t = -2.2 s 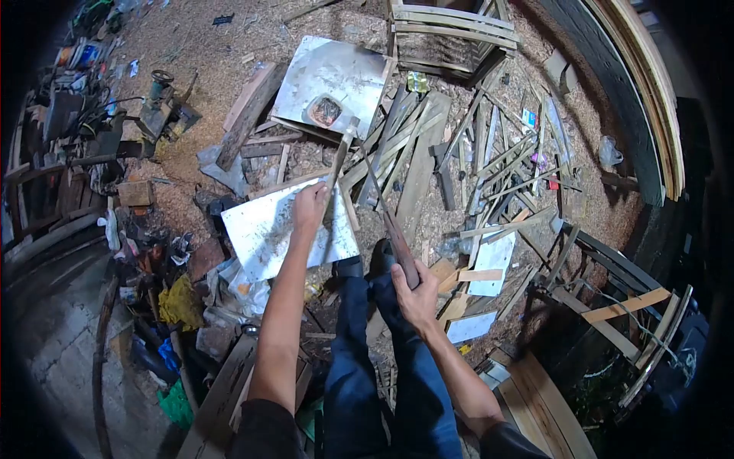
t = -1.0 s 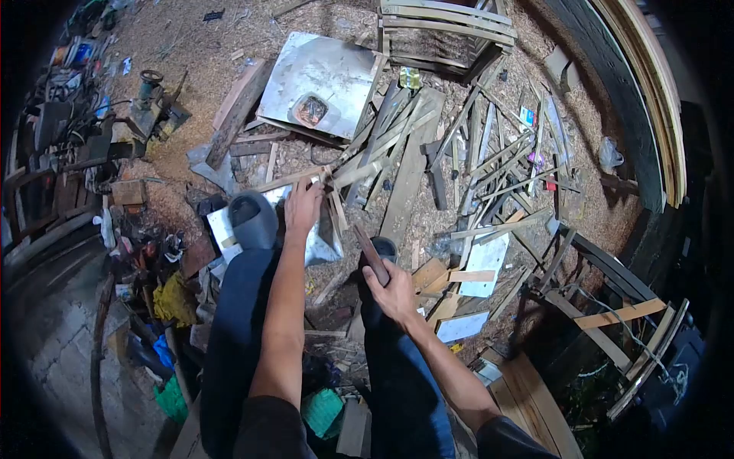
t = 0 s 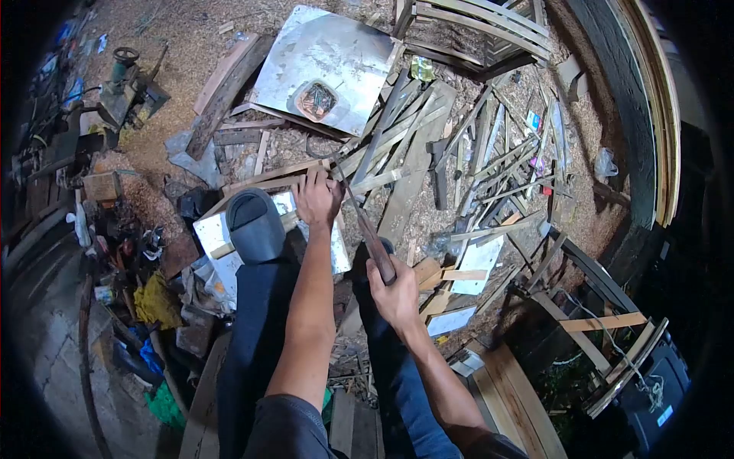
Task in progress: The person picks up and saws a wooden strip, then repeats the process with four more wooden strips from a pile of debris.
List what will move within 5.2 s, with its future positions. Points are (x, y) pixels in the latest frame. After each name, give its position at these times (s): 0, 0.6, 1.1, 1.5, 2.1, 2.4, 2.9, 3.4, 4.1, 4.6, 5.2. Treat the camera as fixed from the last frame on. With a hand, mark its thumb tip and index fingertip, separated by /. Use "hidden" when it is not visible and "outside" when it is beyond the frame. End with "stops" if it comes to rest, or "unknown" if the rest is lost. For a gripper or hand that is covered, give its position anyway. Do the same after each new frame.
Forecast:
hand saw with brown wooden handle: (361, 218) (355, 212) (368, 237) (367, 237) (357, 221) (349, 201) (374, 263) (349, 199) (362, 234) (343, 184) (352, 196)
right hand: (372, 263)/(380, 266) (363, 251)/(370, 254) (381, 290)/(389, 291) (374, 283)/(381, 278) (363, 270)/(371, 253) (358, 242)/(364, 237) (382, 314)/(386, 289) (361, 260)/(370, 245) (369, 295)/(374, 273) (351, 237)/(358, 227) (366, 241)/(369, 228)

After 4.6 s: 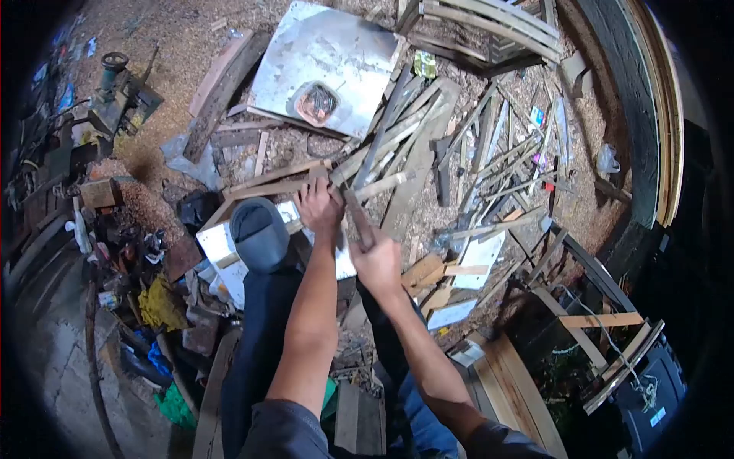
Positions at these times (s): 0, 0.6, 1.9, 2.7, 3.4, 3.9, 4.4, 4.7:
hand saw with brown wooden handle: (349, 197) (358, 208) (354, 204) (375, 242) (348, 192) (391, 255) (410, 221) (414, 206)
left hand: (330, 187)/(327, 186) (330, 188)/(326, 187) (326, 187)/(325, 187) (326, 185)/(325, 186) (327, 185)/(327, 188) (328, 189)/(328, 190) (384, 205)/(385, 200) (364, 190)/(346, 182)
right hand: (358, 252)/(365, 240) (373, 254)/(375, 240) (367, 250)/(371, 233) (387, 298)/(387, 270) (370, 257)/(376, 238) (403, 304)/(408, 298) (410, 260)/(415, 257) (417, 246)/(421, 246)

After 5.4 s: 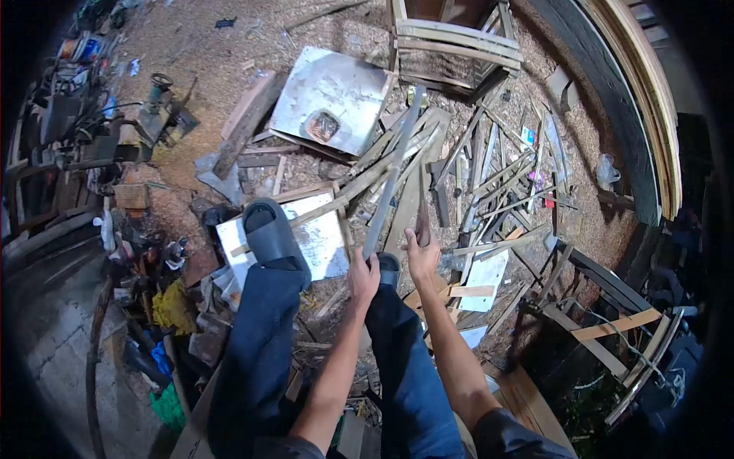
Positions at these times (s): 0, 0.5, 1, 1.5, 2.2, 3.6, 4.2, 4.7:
hand saw with brown wooden handle: (422, 207) (414, 224) (393, 233) (398, 230) (436, 219) (383, 230) (382, 228) (392, 249)
grey wooden strip: (393, 172) (373, 229) (368, 220) (360, 218) (355, 217) (369, 210) (374, 206) (375, 206)
left hand: (371, 253)/(363, 246) (305, 267)/(297, 268) (316, 231)/(308, 222) (323, 241)/(320, 230) (309, 240)/(304, 231) (363, 199)/(354, 206) (371, 208)/(356, 212) (372, 207)/(358, 210)
right hand: (409, 229)/(415, 233) (417, 196)/(425, 200) (401, 209)/(400, 208) (399, 215)/(402, 216) (414, 241)/(419, 243) (388, 271)/(393, 271) (387, 267)/(393, 270) (395, 284)/(399, 280)

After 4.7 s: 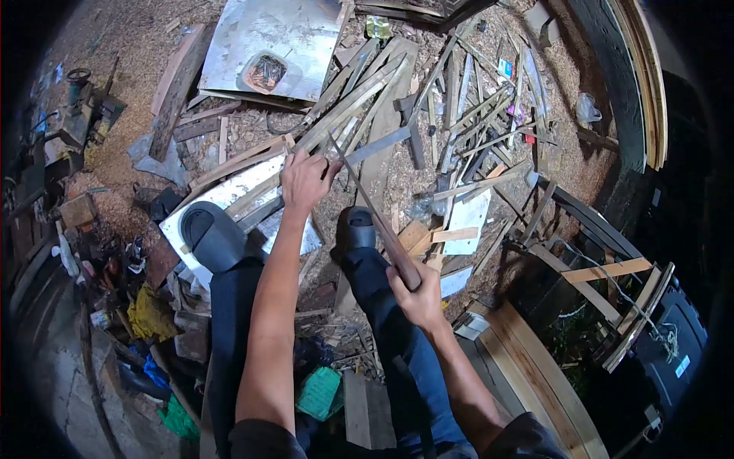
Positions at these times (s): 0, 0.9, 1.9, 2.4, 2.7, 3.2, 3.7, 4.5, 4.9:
hand saw with brown wooden handle: (377, 221) (362, 191) (351, 170) (362, 192) (358, 184) (383, 227) (332, 160) (368, 190) (354, 182)
grey wooden strip: (343, 162) (337, 164) (334, 167) (336, 165) (336, 166) (337, 167) (332, 171) (336, 168) (342, 183)
left hand: (341, 165)/(322, 170) (331, 155)/(320, 166) (325, 156)/(318, 169) (323, 154)/(318, 166) (324, 154)/(319, 166) (326, 158)/(318, 169) (324, 155)/(320, 165) (322, 154)/(318, 164) (324, 169)/(321, 174)
right hand: (387, 267)/(391, 259) (380, 242)/(386, 234) (369, 225)/(376, 233) (380, 246)/(384, 249) (373, 234)/(380, 238) (401, 289)/(399, 267) (347, 201)/(360, 206) (390, 244)/(402, 254) (363, 227)/(375, 234)

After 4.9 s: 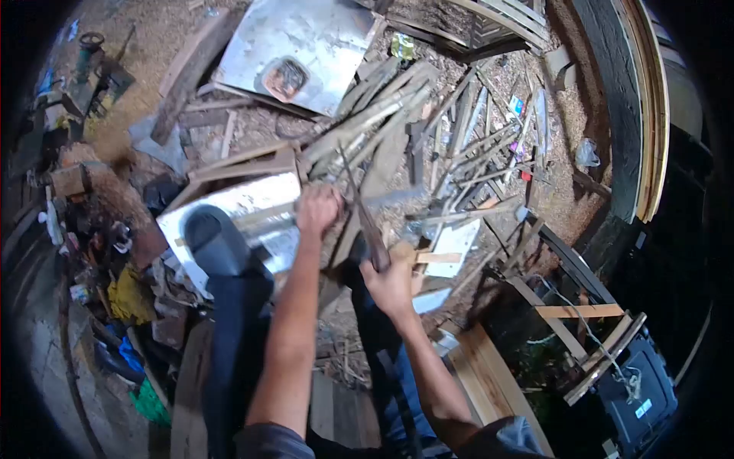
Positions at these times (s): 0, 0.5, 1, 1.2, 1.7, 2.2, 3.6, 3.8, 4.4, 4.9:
hand saw with brown wooden handle: (364, 215) (362, 207) (362, 206) (363, 206) (382, 277) (376, 255) (365, 225) (384, 278) (377, 251) (365, 211)
left hand: (332, 190)/(327, 193) (337, 188)/(331, 192) (337, 182)/(327, 189) (340, 178)/(326, 191) (336, 183)/(324, 196) (335, 177)/(322, 190) (335, 180)/(321, 192) stops
right hand: (367, 260)/(376, 266) (366, 257)/(372, 259) (367, 257)/(376, 262) (368, 252)/(375, 257) (384, 320)/(384, 320) (378, 297)/(378, 287) (369, 271)/(369, 259) (387, 320)/(387, 312) (381, 298)/(383, 295) (379, 292)/(381, 274)

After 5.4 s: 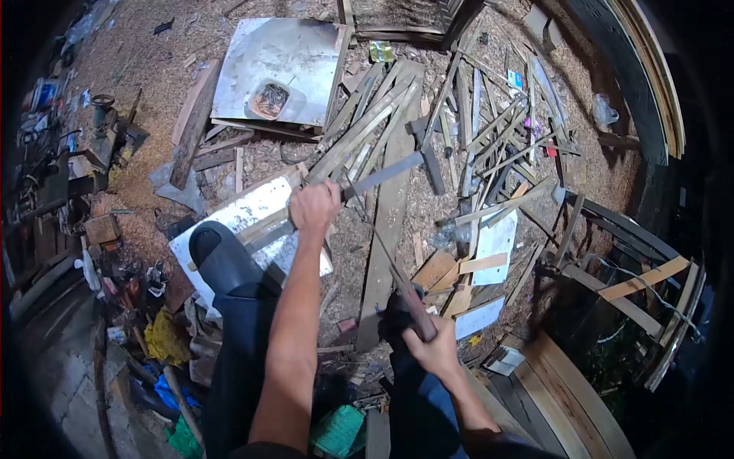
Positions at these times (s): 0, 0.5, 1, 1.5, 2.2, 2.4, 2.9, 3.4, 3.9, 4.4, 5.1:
hand saw with brown wooden handle: (395, 270) (373, 242) (372, 216) (386, 251) (381, 239) (372, 219) (382, 238) (358, 183) (411, 292) (389, 251) (463, 294)
grey wooden strip: (345, 194) (350, 223) (345, 180) (348, 178) (347, 179) (347, 178) (348, 179) (351, 185) (288, 214) (276, 226) (303, 219)
left hand: (330, 179)/(321, 198) (343, 201)/(333, 214) (337, 164)/(325, 182) (336, 163)/(326, 183) (334, 168)/(323, 184) (335, 165)/(326, 184) (334, 165)/(325, 182) (340, 170)/(330, 186) (338, 171)/(330, 186) (331, 208)/(305, 182) (299, 222)/(296, 214)
right hand: (397, 320)/(400, 297) (373, 304)/(379, 308) (381, 287)/(388, 284) (394, 307)/(396, 304) (382, 291)/(384, 265) (381, 276)/(387, 249) (393, 298)/(395, 293) (385, 278)/(387, 261) (417, 348)/(421, 346) (392, 306)/(398, 312) (459, 347)/(462, 349)

